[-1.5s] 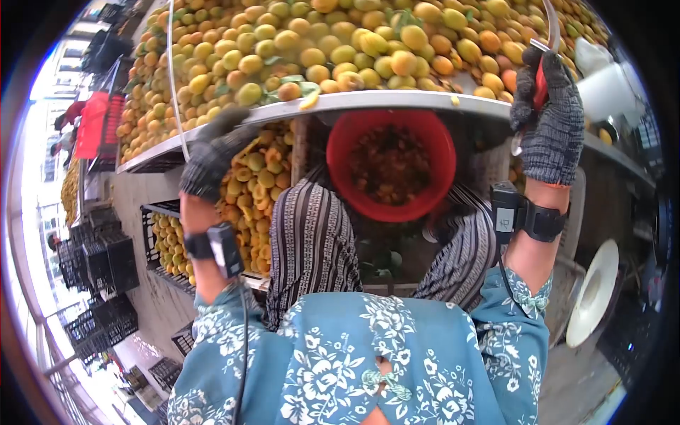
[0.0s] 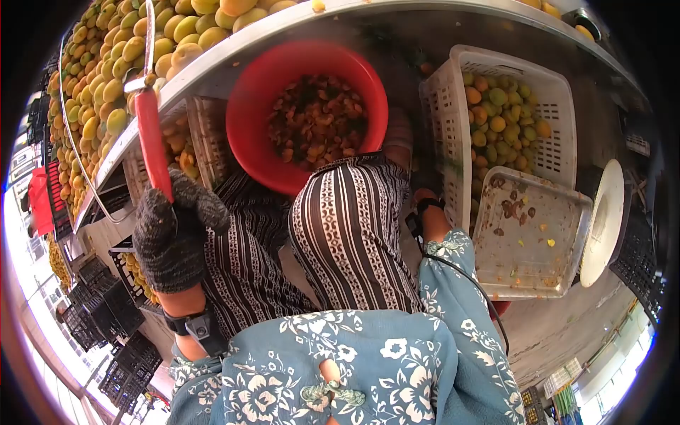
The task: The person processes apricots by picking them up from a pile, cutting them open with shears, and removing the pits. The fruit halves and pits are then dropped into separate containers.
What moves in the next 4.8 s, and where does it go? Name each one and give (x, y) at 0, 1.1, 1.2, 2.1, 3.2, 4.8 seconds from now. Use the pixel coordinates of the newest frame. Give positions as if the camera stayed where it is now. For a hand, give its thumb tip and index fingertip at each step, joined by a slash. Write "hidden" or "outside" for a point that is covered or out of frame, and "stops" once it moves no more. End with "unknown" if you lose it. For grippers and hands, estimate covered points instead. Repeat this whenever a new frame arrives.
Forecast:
cut apricot half: hidden (440, 95) (418, 36) hidden outside outside
left hand: (151, 195)/(180, 189) (81, 75)/(130, 66) unknown
right hand: (419, 167)/(422, 162) (427, 104)/(444, 83) (414, 49)/(421, 27) unknown

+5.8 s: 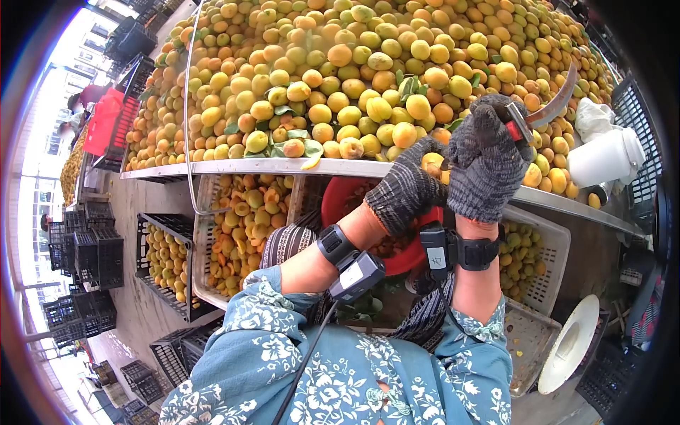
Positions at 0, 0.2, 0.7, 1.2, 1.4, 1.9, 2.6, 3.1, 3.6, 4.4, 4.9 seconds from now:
red-handled curved pitting knife: (512, 129) (507, 128) (491, 133) (497, 131) (511, 137) (475, 111) (429, 97) (462, 99) (462, 99) (452, 111) (472, 107)
cut apricot half: (433, 165) (432, 166) (433, 166) (421, 168) (408, 157) (408, 163) (409, 172) hidden hidden hidden hidden
yellow apricot: (418, 106) (418, 106) (418, 106) (418, 106) (418, 106) (418, 106) (415, 105) (436, 104) (426, 105) (410, 115) (410, 133)
green leaf sprig: (411, 87) (411, 87) (411, 87) (411, 87) (411, 87) (411, 87) (409, 88) (424, 90) (410, 81) (402, 91) (424, 92)
left hand: (449, 179)/(452, 159) (449, 181)/(445, 158) (450, 191)/(454, 165) (428, 175)/(434, 157) (427, 179)/(424, 168) (428, 216)/(436, 198) (421, 181)/(423, 175) (427, 213)/(431, 200) (255, 181)/(257, 178) (399, 104)/(409, 105) (416, 140)/(411, 111)
right hand: (478, 107)/(484, 106) (466, 111)/(473, 110) (492, 107)/(484, 123) (504, 105)/(492, 112) (527, 112)/(514, 114) (454, 104)/(459, 106) (409, 104)/(428, 98) (434, 97)/(442, 91) (441, 103)/(432, 94) (419, 110)/(423, 97) (442, 100)/(443, 101)

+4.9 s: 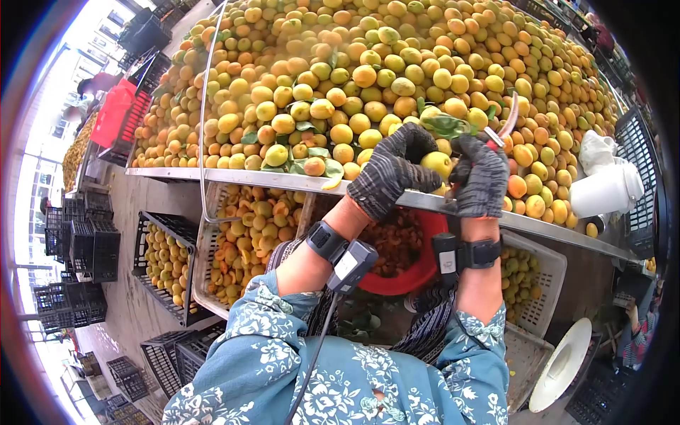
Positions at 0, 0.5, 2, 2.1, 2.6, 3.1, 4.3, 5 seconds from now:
red-handled curved pitting knife: (492, 145) (534, 166) (416, 182) (417, 180) (417, 175) (422, 172) (424, 181) (434, 177)
yellow apricot: (436, 166) (392, 126) (384, 129) (387, 129) (396, 134) (397, 129) (408, 140) (425, 148)
green leaf sprig: (448, 125) (504, 161) hidden hidden hidden hidden hidden hidden
left hand: (440, 173)/(437, 144) (400, 137)/(400, 113) (401, 144)/(399, 112) (402, 144)/(400, 112) (406, 146)/(407, 124) (413, 138)/(416, 129) (412, 134)/(421, 130) (422, 152)/(421, 136)
right hand: (465, 135)/(465, 137) (513, 168)/(512, 167) (422, 175)/(407, 177) (421, 176)/(409, 177) (415, 171)/(410, 171) (417, 170)/(416, 165) (419, 179)/(417, 172) (425, 179)/(430, 166)

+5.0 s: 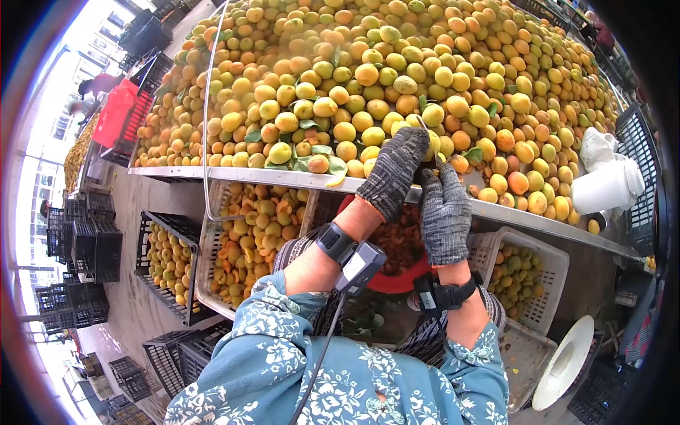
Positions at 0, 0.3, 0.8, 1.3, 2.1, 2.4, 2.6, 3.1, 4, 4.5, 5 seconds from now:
red-handled curved pitting knife: (437, 173) (427, 172) (426, 172) (471, 172) (478, 171) (537, 178) (552, 179) (542, 172) (501, 163) stops
yellow apricot: (428, 145) (424, 147) (424, 150) (414, 149) (445, 159) (448, 181) (457, 194) (465, 203) (461, 207) (461, 212) (461, 214)
yellow apricot half: hidden hidden hidden hidden (419, 200) (424, 207) (434, 224) (439, 234) (432, 233) stops
left hand: (425, 149)/(424, 133) (412, 142)/(419, 133) (414, 135)/(422, 141) (410, 132)/(419, 143) (450, 173)/(456, 163) (445, 201)/(455, 192) (465, 221)/(477, 185) (470, 226)/(477, 192) (465, 228)/(475, 194) (462, 233)/(469, 209) (462, 233)/(469, 213)
right hand: (428, 176)/(433, 163) (418, 177)/(430, 166) (418, 172)/(412, 160) (443, 168)/(449, 164) (460, 166)/(460, 147) (531, 156)/(520, 144) (553, 157)/(540, 145) (526, 150)/(523, 139) (505, 138)/(494, 143) (519, 147)/(506, 148) (511, 147)/(491, 143)

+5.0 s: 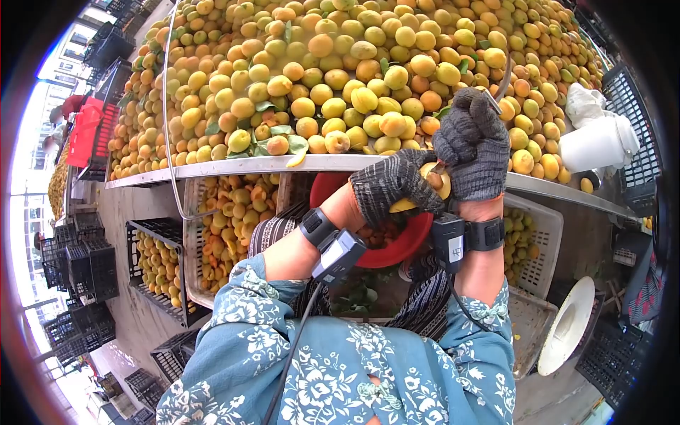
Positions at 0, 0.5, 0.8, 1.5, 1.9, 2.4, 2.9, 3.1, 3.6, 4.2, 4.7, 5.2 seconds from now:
red-handled curved pitting knife: (478, 119) (480, 128) (483, 127) (466, 128) (436, 143) (425, 136) (467, 132) (441, 137) (425, 150) (433, 133) (456, 146) (414, 181)
yellow apricot: (435, 181) (434, 181) (434, 179) (416, 145) (401, 147) (401, 138) (395, 119) (396, 126) (395, 144) (395, 137) (399, 141) (254, 177)
yellow apricot half: (403, 205) (400, 204) (401, 202) (391, 177) (368, 165) (390, 159) (379, 155) (379, 158) (373, 172) (380, 172) (381, 171) (244, 207)
left hand: (437, 201)/(444, 178) (425, 209)/(431, 207) (425, 208)/(432, 197) (426, 175)/(433, 159) (403, 165)/(420, 134) (403, 154)/(412, 130) (405, 142)/(400, 115) (403, 153)/(398, 119) (395, 167)/(399, 127) (387, 129)/(393, 118) (411, 158)/(407, 128) (251, 172)/(264, 158)
right hand: (482, 100)/(458, 98) (490, 104)/(475, 107) (492, 105)/(481, 109) (435, 123)/(435, 111) (414, 149)/(413, 127) (414, 128)/(418, 114) (463, 121)/(453, 105) (413, 133)/(413, 117) (409, 148)/(415, 141) (410, 130)/(415, 130) (450, 130)/(435, 125) (393, 195)/(393, 190)

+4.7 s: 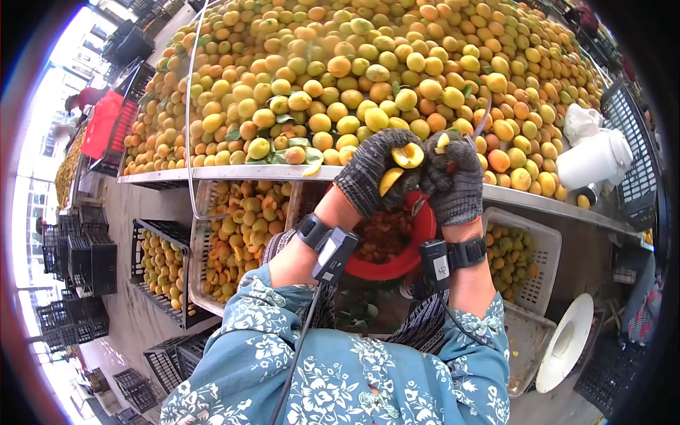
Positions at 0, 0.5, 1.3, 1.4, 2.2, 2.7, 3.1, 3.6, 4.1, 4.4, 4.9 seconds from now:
red-handled curved pitting knife: (457, 159) (419, 191) (534, 199) (534, 194) (500, 147) (451, 148) (480, 142) (464, 134) (506, 142) (519, 145) (448, 148)
yellow apricot: (407, 155) (277, 178) hidden hidden hidden hidden hidden hidden hidden hidden hidden
yellow apricot half: (390, 181) (265, 204) hidden hidden hidden hidden hidden hidden hidden hidden hidden
orange apricot: hidden hidden hidden hidden (461, 105) (399, 126) (389, 126) (389, 128) (433, 168) (440, 174) (419, 148)
left hand: (417, 169)/(415, 144) (275, 172)/(287, 162) (480, 118)/(476, 117) (485, 114)/(482, 107) (464, 115)/(465, 88) (390, 129)/(401, 109) (400, 141)/(395, 110) (400, 132)/(399, 110) (444, 182)/(444, 158) (448, 194)/(452, 166) (428, 167)/(431, 146)
right hand: (452, 145)/(439, 141) (400, 203)/(400, 199) (543, 171)/(535, 177) (541, 167)/(534, 173) (491, 141)/(488, 146) (429, 139)/(428, 131) (458, 134)/(459, 130) (470, 118)/(450, 124) (520, 114)/(504, 118) (539, 122)/(517, 117) (448, 143)/(443, 138)

